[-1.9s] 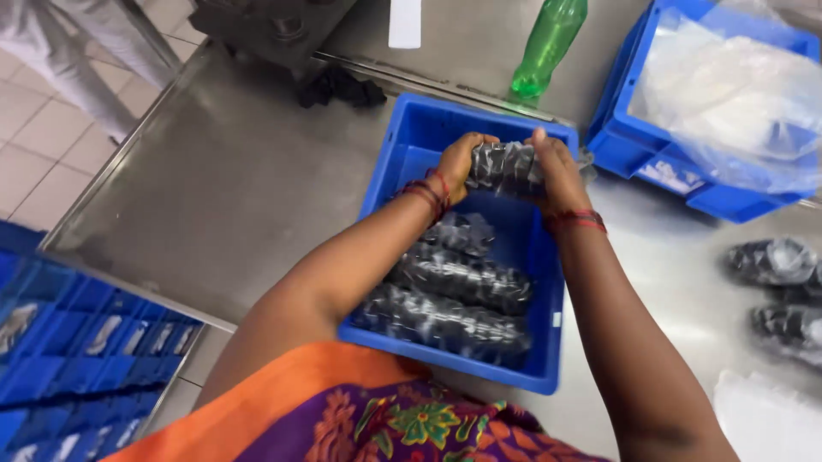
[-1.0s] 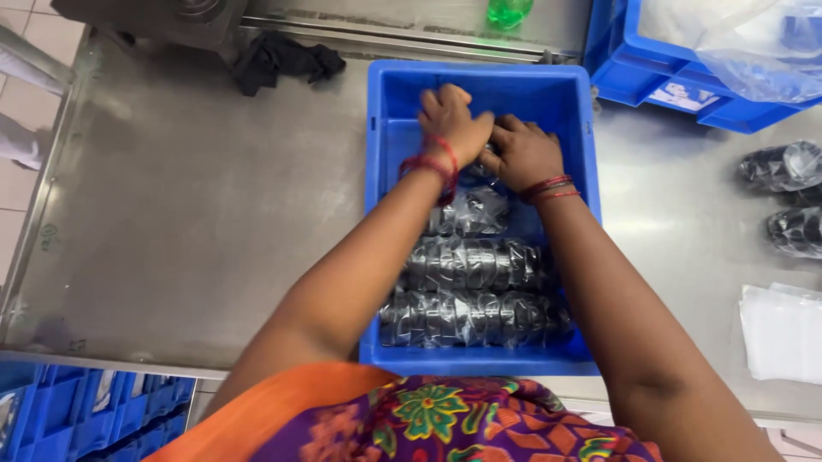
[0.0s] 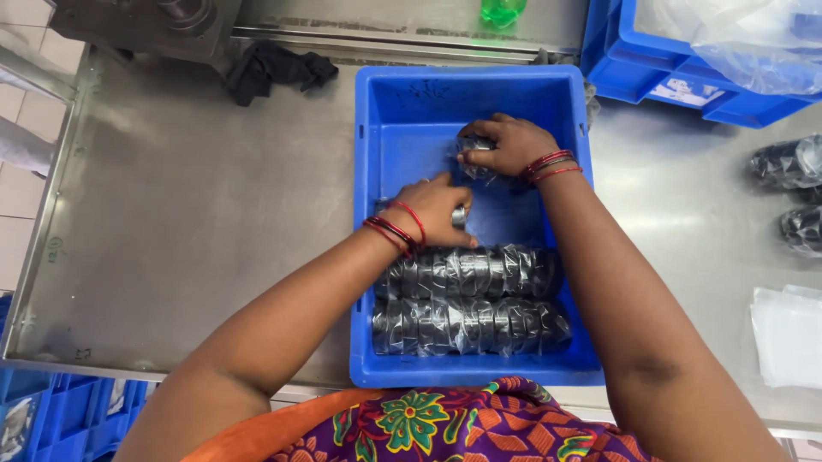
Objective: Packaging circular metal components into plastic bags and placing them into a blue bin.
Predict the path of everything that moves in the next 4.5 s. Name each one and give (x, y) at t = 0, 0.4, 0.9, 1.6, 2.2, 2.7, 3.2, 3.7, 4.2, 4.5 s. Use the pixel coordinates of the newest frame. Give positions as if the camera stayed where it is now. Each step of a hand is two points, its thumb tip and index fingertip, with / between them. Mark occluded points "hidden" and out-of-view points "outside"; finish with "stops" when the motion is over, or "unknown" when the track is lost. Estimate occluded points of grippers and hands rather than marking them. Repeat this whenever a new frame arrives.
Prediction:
stack of bagged black rings: (495, 158) (499, 194) (493, 225) (499, 218) (483, 226) (501, 227) stops
stack of bagged black rings: (421, 218) (429, 217) (423, 225) (417, 216) (403, 218) (395, 223) (420, 239) (423, 240) (419, 235) (389, 235)
left hand: (464, 237)/(463, 210) (470, 245)/(452, 172) (470, 195)/(437, 201) (441, 233)/(450, 190) (455, 178)/(425, 196) (459, 181)/(434, 196) (414, 215)/(419, 203) (421, 214)/(421, 196) (456, 218)/(454, 194) (456, 218)/(476, 174)
right hand: (460, 159)/(463, 133) (467, 189)/(467, 171) (476, 198)/(472, 192) (478, 200)/(469, 189) (466, 205)/(463, 197) (490, 184)/(486, 163) (564, 243)/(558, 203) (567, 253)/(566, 211) (571, 242)/(573, 206) (563, 239)/(573, 196)

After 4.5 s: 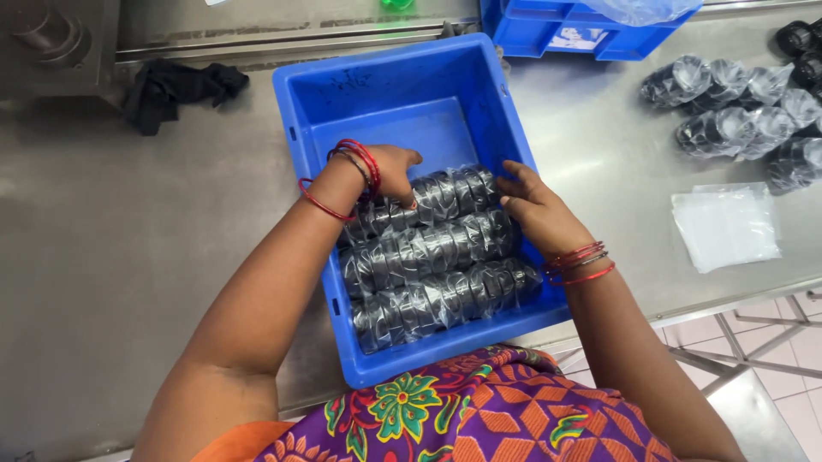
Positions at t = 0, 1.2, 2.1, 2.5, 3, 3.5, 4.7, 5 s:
stack of bagged black rings: (455, 194) (416, 198) (430, 227) stops
bagged black ring: (687, 77) (658, 88) (454, 189) (480, 210) (470, 196) hidden (486, 215) (486, 215)
stack of bagged black rings: (717, 132) (717, 132) (717, 132) (717, 132) (717, 132) (717, 132) (637, 165) (585, 134)
left hand: (407, 206)/(416, 163) (456, 224)/(439, 191) (474, 218)/(475, 186) (488, 207)/(471, 189) (480, 218)/(470, 166) (495, 164)/(487, 128) (603, 191)/(585, 158) (564, 167)/(530, 115)
right hand: (505, 201)/(505, 163) (638, 122)/(663, 66) (492, 226)/(455, 173) (590, 200)/(583, 170) (551, 218)/(549, 180) (624, 212)/(641, 160) (641, 194)/(644, 146) (587, 170)/(581, 102)

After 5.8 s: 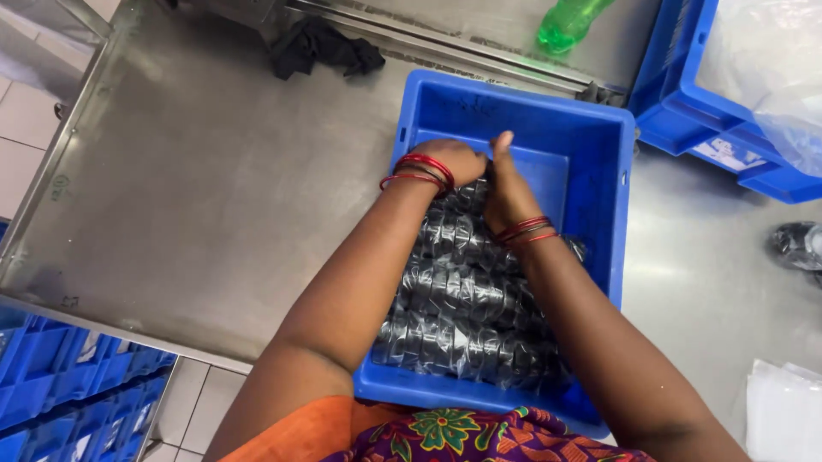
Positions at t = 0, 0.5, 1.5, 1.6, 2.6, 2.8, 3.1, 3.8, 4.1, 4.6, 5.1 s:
stack of bagged black rings: (460, 195) (406, 186) (418, 189) stops
stack of bagged black rings: outside outside outside (817, 262) (554, 177) (533, 195) (514, 216) (502, 189) (501, 196) (502, 208) (502, 208)
bagged black ring: (803, 245) (803, 245) (803, 245) (803, 245) (803, 245) (803, 245) (803, 245) (761, 228) (683, 189) (535, 205) hidden
left hand: (485, 151)/(466, 161) (439, 170)/(424, 159) (747, 260)/(790, 225) (738, 262)/(775, 230) (496, 105)/(517, 119) (495, 137)/(512, 135) (522, 222)/(533, 176) (523, 236)/(524, 192) (533, 238)/(527, 206) (532, 234)/(536, 184) (566, 171)/(566, 143)
right hand: (511, 134)/(486, 144) (460, 174)/(467, 130) (777, 278)/(801, 229) (779, 280)/(801, 235) (540, 196)/(567, 137) (528, 187)/(542, 160) (539, 176)/(525, 182) (735, 225)/(794, 209) (646, 224)/(684, 167) (594, 259)/(605, 197) (819, 372)/outside

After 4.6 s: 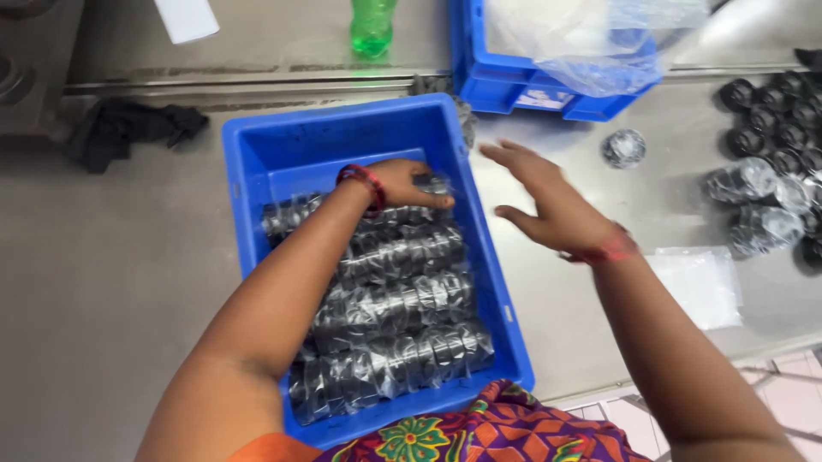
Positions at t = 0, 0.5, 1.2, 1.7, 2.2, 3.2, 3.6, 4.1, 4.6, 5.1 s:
bagged black ring: (435, 190) hidden hidden hidden hidden (454, 199) stops
short stack of bagged black rings: (741, 181) (741, 181) (687, 160) (627, 184) (578, 190) (320, 165) (308, 174) (303, 167) (292, 149) (311, 187)
short stack of bagged black rings: (764, 230) (764, 230) (727, 207) (683, 191) (645, 185) (357, 153) (345, 161) (347, 155) (349, 173) (349, 173)
short stack of bagged black rings: (794, 193) (794, 193) (794, 193) (794, 193) (794, 193) (794, 193) (794, 193) (794, 193) (794, 193) (712, 189)
left hand: (441, 216)/(431, 172) (444, 150)/(434, 127) (668, 183)/(691, 135) (620, 199)/(632, 177) (571, 212)/(560, 182) (306, 121)/(323, 129) (311, 150)/(326, 143) (319, 163)/(321, 155) (291, 163)/(293, 138) (533, 168)/(555, 149)
right hand: (493, 216)/(479, 161) (699, 241)/(733, 216) (673, 220)/(715, 211) (631, 211)/(656, 182) (601, 207)/(602, 172) (366, 113)/(349, 122) (357, 133)/(348, 145) (347, 163)/(375, 146) (395, 188)/(394, 147) (674, 201)/(726, 173)

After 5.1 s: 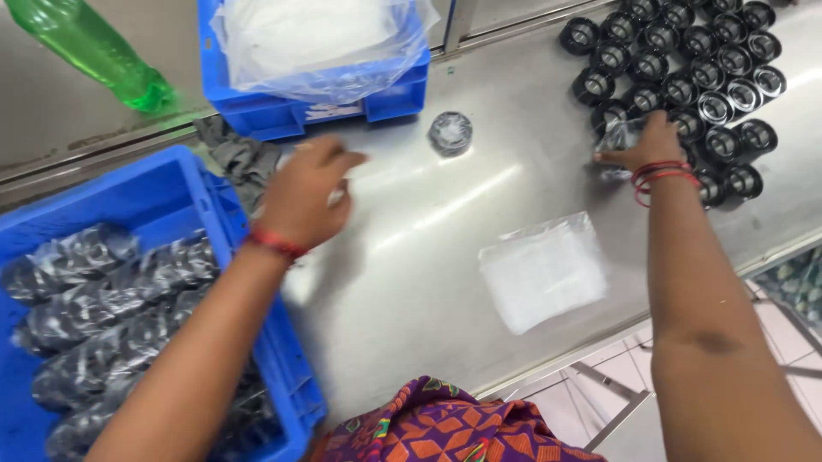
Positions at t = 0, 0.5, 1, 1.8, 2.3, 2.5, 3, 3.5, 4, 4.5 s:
bagged black ring: (450, 132) (461, 141) (350, 210) (193, 223) (213, 221) (183, 211) hidden hidden hidden hidden
short stack of bagged black rings: (624, 144) (581, 181) (359, 232) (152, 239) (187, 232) (170, 220) hidden hidden hidden hidden
black metal ring: (706, 189) (706, 189) (706, 189) (706, 189) (706, 189) (706, 189) (706, 189) (664, 185) (635, 251) (604, 252)
small clear plastic bag: hidden hidden hidden hidden hidden hidden hidden (518, 245) (510, 260) (535, 265)
left hand: (339, 186)/(358, 159) (473, 163)/(487, 145) (392, 235)/(362, 164) (219, 243)/(191, 183) (211, 223)/(206, 208) (206, 225)/(195, 197) (292, 246)/(284, 212) (552, 262)/(554, 259) (561, 257)/(554, 256) (558, 253)/(553, 250)
right hand: (601, 159)/(660, 113) (562, 195)/(575, 157) (392, 232)/(389, 158) (226, 187)/(248, 183) (242, 188)/(283, 193) (239, 199)/(247, 176) (580, 205)/(600, 180) (632, 195)/(685, 169) (611, 278)/(627, 231) (611, 272)/(588, 224)

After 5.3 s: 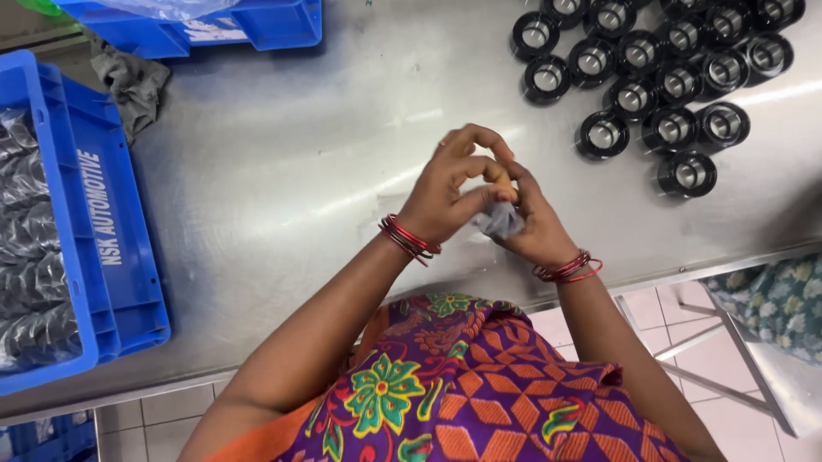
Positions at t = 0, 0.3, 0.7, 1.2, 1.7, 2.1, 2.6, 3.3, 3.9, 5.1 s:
black metal ring: (505, 212) (522, 209) (533, 188) (564, 191) (516, 148) stops
black metal ring: (602, 135) (602, 135) (602, 135) (602, 135) (605, 134) (521, 229) (504, 212) (522, 193) (533, 177) (506, 141)
black metal ring: (546, 78) (546, 78) (546, 78) (546, 78) (546, 78) (546, 78) (546, 78) (546, 78) (546, 78) (484, 229)
small clear plastic bag: (496, 219) (531, 219) (532, 198) (563, 191) (516, 148) stops
small clear plastic bag: hidden hidden hidden hidden (453, 236) (466, 239) (503, 215) (541, 215) (530, 178) (506, 141)
left hand: (510, 204)/(506, 200) (528, 196)/(525, 193) (519, 223)/(508, 214) (491, 218)/(490, 205) (494, 220)/(491, 222) (490, 227)/(490, 222) (504, 196)/(497, 195) (533, 201)/(528, 197) (487, 217)/(487, 203) (462, 229)/(461, 224)
right hand: (484, 233)/(497, 167) (489, 229)/(498, 168) (516, 200)/(521, 191) (533, 200)/(538, 191) (565, 152)/(628, 117) (529, 246)/(533, 194) (487, 258)/(491, 179) (491, 203)/(497, 174) (511, 188)/(513, 183) (496, 242)/(501, 210)

